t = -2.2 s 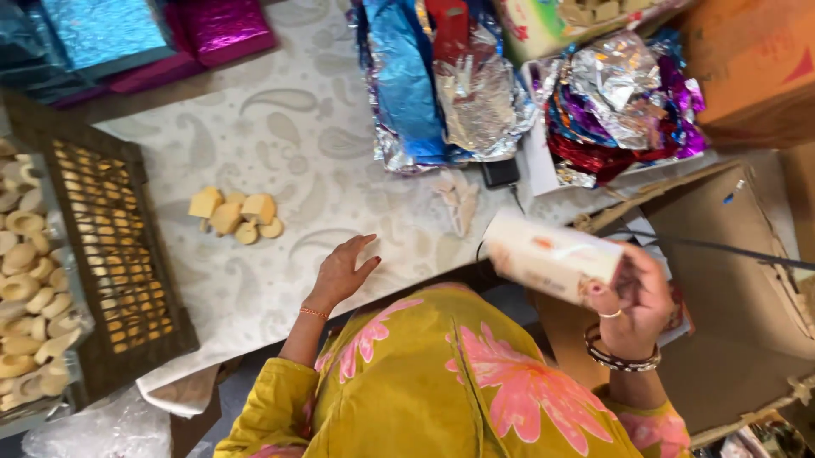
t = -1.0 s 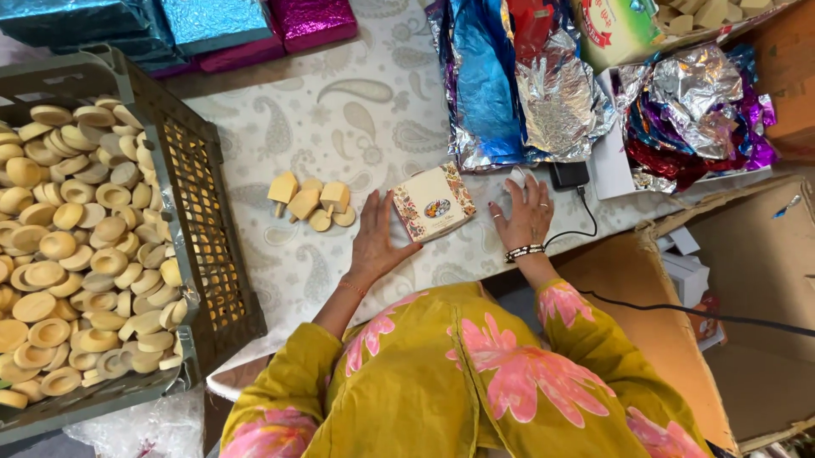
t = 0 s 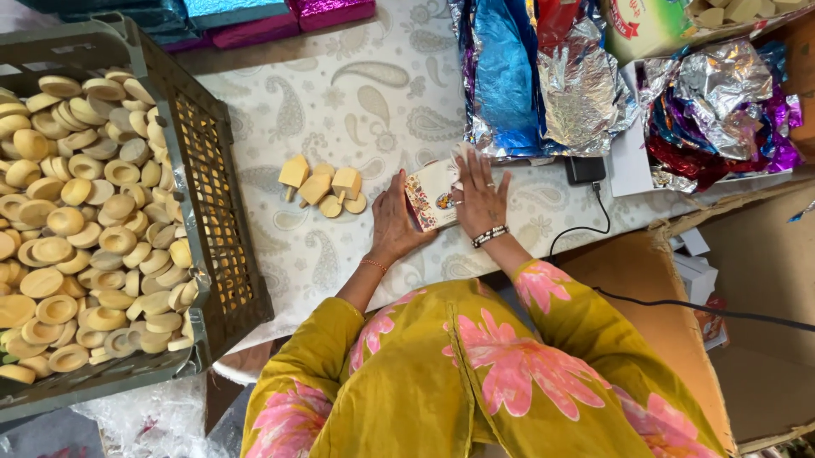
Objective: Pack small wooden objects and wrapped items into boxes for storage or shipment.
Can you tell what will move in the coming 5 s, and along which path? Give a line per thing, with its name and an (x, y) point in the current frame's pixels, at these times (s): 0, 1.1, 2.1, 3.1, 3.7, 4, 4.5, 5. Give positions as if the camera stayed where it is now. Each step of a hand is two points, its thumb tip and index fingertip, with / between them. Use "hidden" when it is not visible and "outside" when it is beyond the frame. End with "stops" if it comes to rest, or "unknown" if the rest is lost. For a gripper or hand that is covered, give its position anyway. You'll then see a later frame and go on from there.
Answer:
printed floral box lid: (436, 195) (440, 175) (438, 179) (436, 169) (442, 171) (444, 177) (451, 166) (456, 144)
white box base: hidden hidden (444, 185) (443, 183) (450, 190) (455, 198) (466, 197) (449, 185)
small pale wiping cloth: (463, 158) (416, 188) (493, 191) hidden hidden hidden hidden (501, 194)
left hand: (437, 231)/(399, 171) (436, 218)/(392, 172) (439, 218)/(393, 167) (432, 200)/(370, 153) (438, 209)/(379, 156) (440, 216)/(382, 157) (452, 221)/(395, 156) (440, 229)/(411, 166)
right hand: (452, 192)/(456, 157) (438, 202)/(416, 183) (496, 200)/(489, 173) (468, 173)/(458, 151) (476, 168)/(460, 145) (478, 177)/(459, 157) (487, 168)/(471, 140) (495, 124)/(479, 129)

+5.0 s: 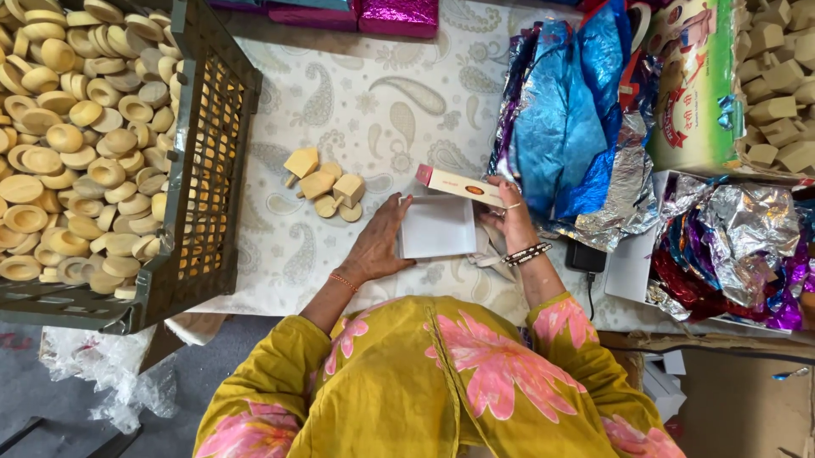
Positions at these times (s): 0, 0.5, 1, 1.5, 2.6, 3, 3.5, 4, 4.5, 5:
printed floral box lid: (463, 187) (444, 206) (443, 186) (479, 159) stops
round wooden disc: (350, 211) (350, 211) (350, 211) hidden (353, 210) (364, 195) (453, 213) stops
round wooden disc: (326, 206) (326, 206) (326, 206) (326, 206) (326, 206) (326, 206) (326, 206) (326, 206) (333, 205) (404, 212)
wooden spinning top: (349, 190) (349, 190) (349, 190) (350, 186) (300, 184) stops
left hand: (416, 265)/(408, 195) (415, 233)/(405, 181) (420, 210)/(411, 162) (358, 201)/(337, 175) (354, 221)/(351, 197) (364, 202)/(362, 192) (454, 217)/(448, 214) (425, 208)/(434, 192) (334, 217)/(333, 194) (399, 216)/(403, 203)
right hand: (506, 183)/(491, 181) (497, 188)/(475, 190) (481, 204)/(484, 181) (495, 191)/(491, 197) stops

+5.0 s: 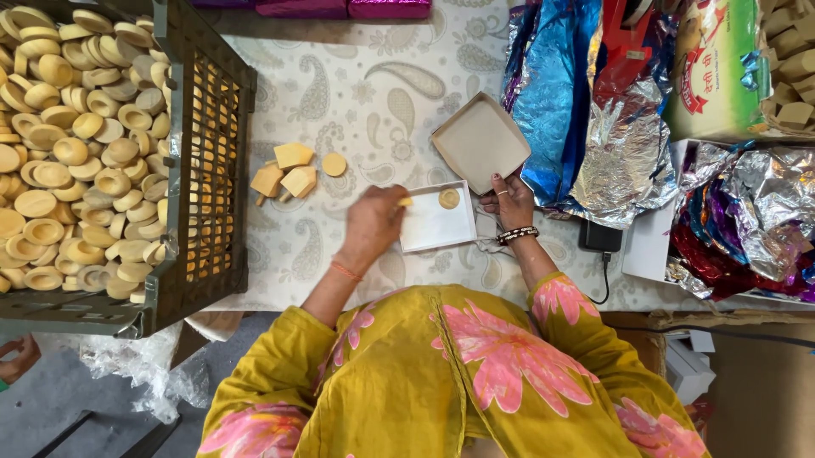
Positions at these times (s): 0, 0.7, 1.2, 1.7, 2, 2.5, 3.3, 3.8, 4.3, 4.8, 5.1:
round wooden disc: (404, 201) hidden hidden (421, 204) (421, 204) (421, 204) (424, 197) stops
round wooden disc: (334, 164) (334, 164) (334, 164) (340, 166) (344, 167) (338, 174) (347, 182) stops
left hand: (399, 205)/(401, 191) (415, 216)/(423, 210) (437, 213)/(445, 200) (360, 169)/(364, 154) (346, 181)/(345, 160) (335, 183)/(336, 162) (431, 213)/(442, 204) (434, 215)/(447, 203) (411, 209)/(414, 205) (409, 206)/(415, 199) (350, 194)/(345, 173)

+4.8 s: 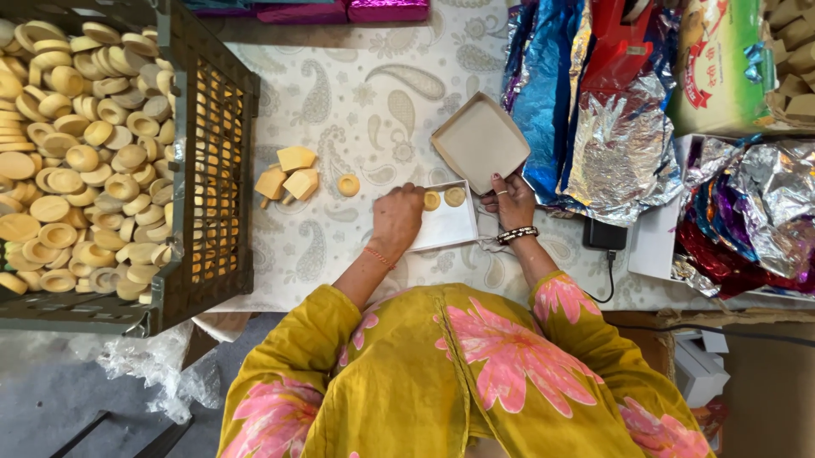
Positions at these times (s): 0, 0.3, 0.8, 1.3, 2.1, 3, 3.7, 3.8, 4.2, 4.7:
white box base: (439, 215) (439, 215) (439, 215) (439, 215) (427, 199) (410, 167) stops
round wooden disc: (430, 200) (430, 200) (430, 200) (430, 200) (430, 200) (430, 200) (430, 200) (430, 200) (409, 160) hidden
round wooden disc: (348, 184) (350, 184) (401, 190) (408, 208) (357, 188) (357, 188) (382, 152) (382, 151) (387, 157) (387, 159)
left hand: (409, 207)/(415, 200) (350, 195)/(345, 175) (401, 199)/(388, 179) (408, 218)/(398, 202) (406, 231)/(403, 230) (306, 200)/(280, 174) (406, 172)/(405, 152) (398, 174)/(402, 151) (401, 176)/(406, 165) (425, 170)/(431, 157)

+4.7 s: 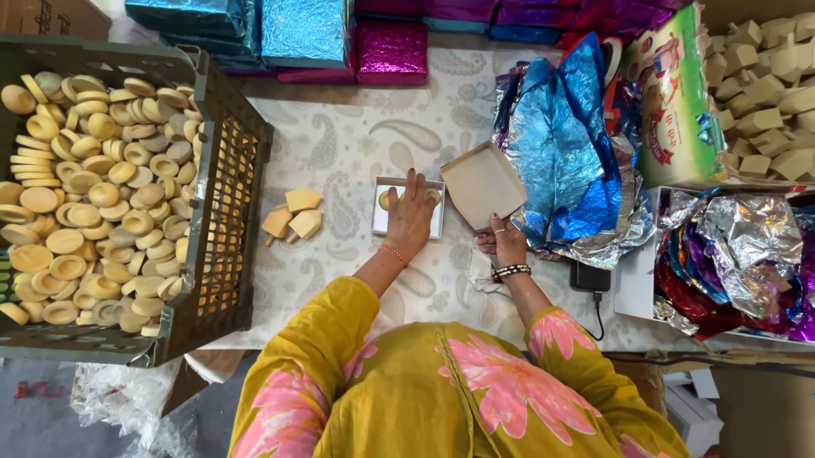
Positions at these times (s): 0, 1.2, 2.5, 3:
wooden spinning top: (306, 224) (303, 224) (383, 196) (383, 196)
left hand: (421, 211)/(427, 199) (296, 245)/(287, 235) (385, 216)/(380, 218) (358, 221)/(357, 215)

